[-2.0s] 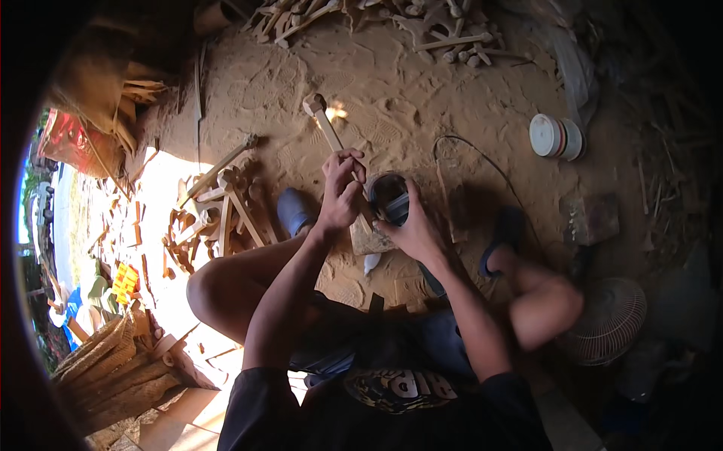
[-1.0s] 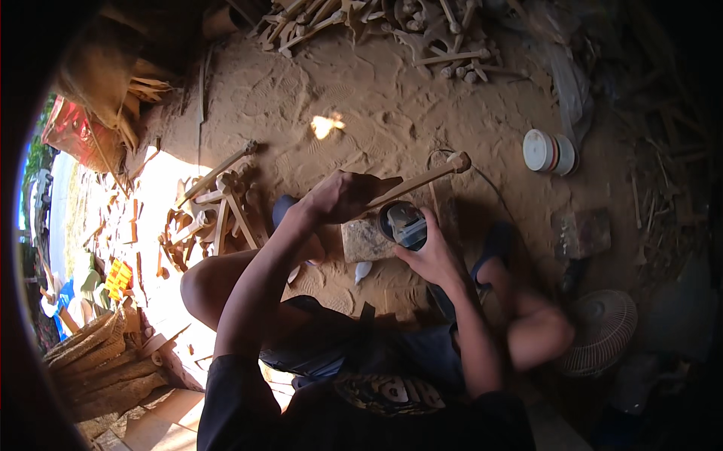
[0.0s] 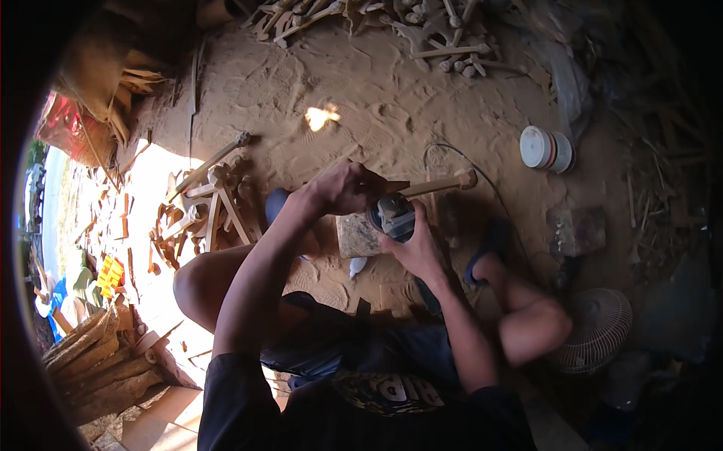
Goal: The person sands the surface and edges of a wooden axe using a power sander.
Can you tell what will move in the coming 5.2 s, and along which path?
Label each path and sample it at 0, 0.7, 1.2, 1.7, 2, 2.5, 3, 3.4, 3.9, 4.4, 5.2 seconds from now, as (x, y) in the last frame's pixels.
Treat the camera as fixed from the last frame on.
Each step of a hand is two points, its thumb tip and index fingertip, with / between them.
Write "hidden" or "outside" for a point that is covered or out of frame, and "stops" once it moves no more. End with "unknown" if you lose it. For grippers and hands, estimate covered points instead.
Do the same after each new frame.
wooden axe: (407, 191) (395, 206) (344, 215) (337, 222) (335, 222) (348, 220) (339, 205) (337, 202) (337, 211) (336, 203) (330, 204)
angle grinder with sanding disc: (400, 227) (465, 214) (408, 242) (382, 241) (378, 239) (418, 253) (388, 228) (363, 226) (372, 223) (402, 217) (473, 237)
left hand: (375, 193)/(385, 188) (371, 179)/(353, 184) (296, 164)/(311, 189) (309, 174)/(317, 207) (309, 173)/(318, 207) (295, 163)/(309, 189) (263, 183)/(283, 194) (262, 184)/(282, 197) (255, 193)/(269, 201) (262, 193)/(255, 183) (301, 103)/(299, 129)
right hand: (382, 242)/(410, 203) (446, 217)/(486, 194) (401, 257)/(418, 209) (377, 260)/(388, 210) (370, 258)/(381, 209) (413, 269)/(428, 219) (372, 245)/(399, 205) (346, 241)/(374, 202) (358, 229)/(398, 206) (383, 220)/(425, 206) (454, 230)/(491, 220)

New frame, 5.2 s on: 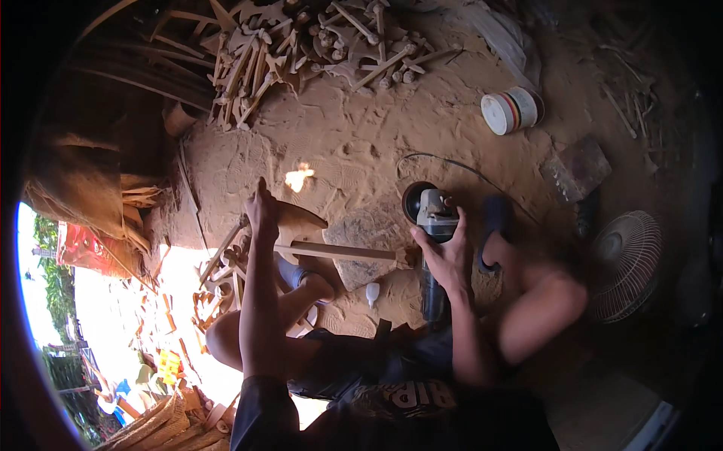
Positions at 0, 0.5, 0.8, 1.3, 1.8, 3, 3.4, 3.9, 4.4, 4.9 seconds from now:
wooden axe: (316, 249) (360, 237) (329, 225) (289, 225) (292, 228) (298, 220) (298, 219) (300, 219) (294, 223) (291, 227)
angle grinder with sanding disc: (438, 230) (499, 220) (456, 224) (428, 232) (402, 252) (404, 258) (401, 261) (402, 259) (402, 261) (406, 257)
left hand: (259, 179)/(268, 200) (389, 240)/(346, 251) (333, 231)/(327, 236) (297, 208)/(304, 219) (299, 214)/(306, 225) (306, 209)/(310, 214) (306, 206)/(312, 212) (311, 205)/(315, 212) (299, 208)/(302, 212) (297, 214)/(300, 220)
right hand: (414, 231)/(453, 206) (481, 210)/(515, 185) (437, 220)/(470, 190) (410, 231)/(447, 205) (383, 257)/(413, 226) (383, 261)/(416, 232) (382, 266)/(415, 235) (383, 264)/(416, 235) (383, 268)/(413, 237) (388, 259)/(420, 230)

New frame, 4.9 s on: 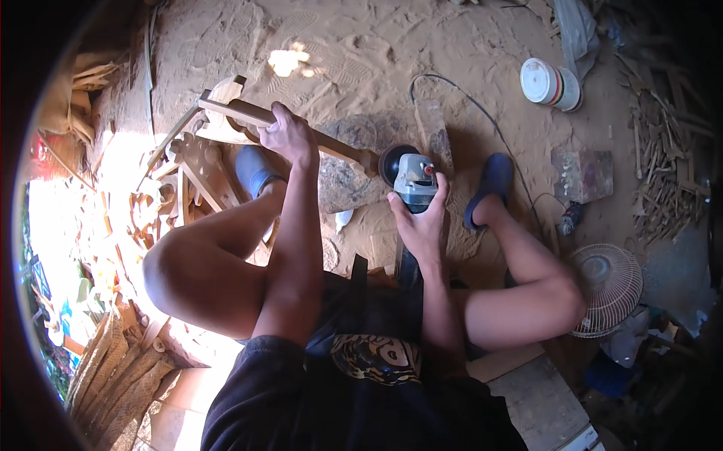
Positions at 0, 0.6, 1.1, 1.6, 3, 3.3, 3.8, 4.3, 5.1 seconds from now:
wooden axe: (269, 121) (265, 120) (266, 121) (257, 128) (259, 125) (255, 129) (272, 150) (268, 149) (274, 148)
angle grinder with sanding disc: (415, 198) (405, 196) (404, 199) (417, 197) (407, 192) (416, 192) (399, 193) stops
left hand: (281, 105)/(283, 113) (283, 114)/(283, 119) (281, 113)/(283, 118) (268, 106)/(271, 126) (273, 108)/(271, 128) (264, 111)/(265, 128) (256, 129)/(261, 137) (257, 125)/(261, 133) (257, 129)/(270, 134)
right hand: (393, 195)/(439, 172) (381, 196)/(426, 170) (381, 198)/(426, 173) (397, 193)/(442, 171) (386, 192)/(427, 167) (395, 191)/(439, 171) (376, 197)/(419, 168) stops

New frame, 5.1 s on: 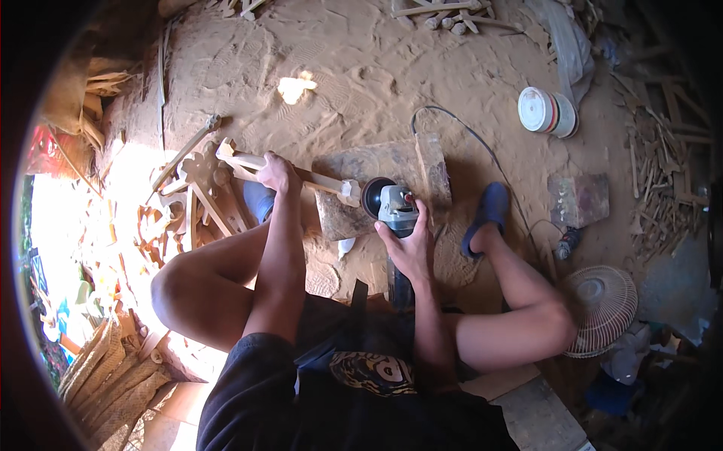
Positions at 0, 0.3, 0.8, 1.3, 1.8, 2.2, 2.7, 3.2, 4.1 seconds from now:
wooden axe: (282, 174) (284, 172) (289, 167) (299, 154) (298, 154) (298, 153) (295, 169) (298, 174) (302, 173)
angle grinder with sanding disc: (399, 222) (403, 221) (396, 219) (403, 221) (401, 214) (408, 213) (412, 217) (385, 215) (400, 223)
left hand: (267, 154)/(279, 160) (274, 152)/(282, 158) (279, 146)/(283, 152) (292, 135)/(294, 138) (293, 136)/(293, 140) (293, 134)/(295, 140) (295, 158)/(303, 159) (292, 161)/(303, 163) (295, 156)/(295, 158)
right hand: (379, 225)/(418, 200) (381, 224)/(420, 199) (374, 224)/(413, 196) (383, 222)/(420, 200) (383, 215)/(419, 193) (388, 212)/(425, 190) (392, 214)/(430, 191) (363, 221)/(400, 188) (379, 224)/(416, 196)

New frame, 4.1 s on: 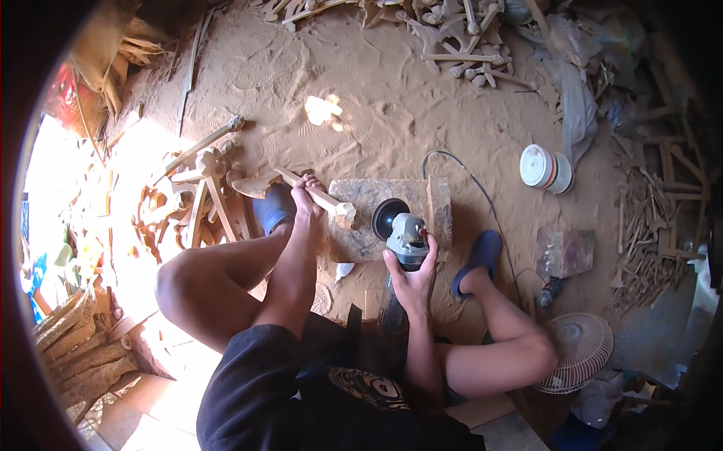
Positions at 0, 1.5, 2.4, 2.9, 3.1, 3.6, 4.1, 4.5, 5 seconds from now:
wooden axe: (310, 193) (309, 186) (315, 180) (315, 179) (317, 176) (293, 170) (293, 183) (292, 179) (291, 175)
angle grinder with sanding disc: (406, 255) (400, 253) (380, 250) (375, 249) (385, 248) (398, 256) (388, 257) stops
left hand: (305, 175)/(305, 176) (312, 174)/(314, 178) (316, 170)/(320, 171) (315, 169)/(320, 172) (319, 171)/(323, 173) (302, 160)/(301, 163) (294, 170)/(296, 173) (297, 168)/(293, 167) (300, 166)/(296, 163)
right hand: (387, 253)/(423, 232) (378, 252)/(420, 231) (355, 257)/(399, 222) (352, 255)/(395, 221) (362, 253)/(407, 222) (379, 254)/(422, 231) (367, 255)/(408, 233) (373, 252)/(412, 231) (368, 253)/(406, 231)

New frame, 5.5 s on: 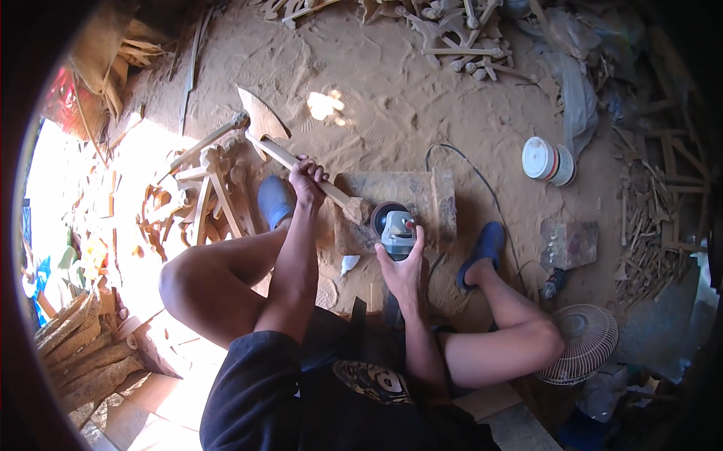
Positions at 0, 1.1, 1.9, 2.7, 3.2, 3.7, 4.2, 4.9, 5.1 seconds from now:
wooden axe: (299, 169) (286, 174) (296, 157) (299, 154) (300, 154) (302, 153) (305, 149) (317, 155) (316, 154)
left hand: (307, 162)/(304, 157) (298, 164)/(300, 171) (308, 148)/(308, 156) (315, 147)/(314, 161) (312, 147)/(309, 150) (317, 149)/(309, 149) (325, 148)/(319, 149) (338, 157)/(333, 157) (337, 158)/(331, 159)

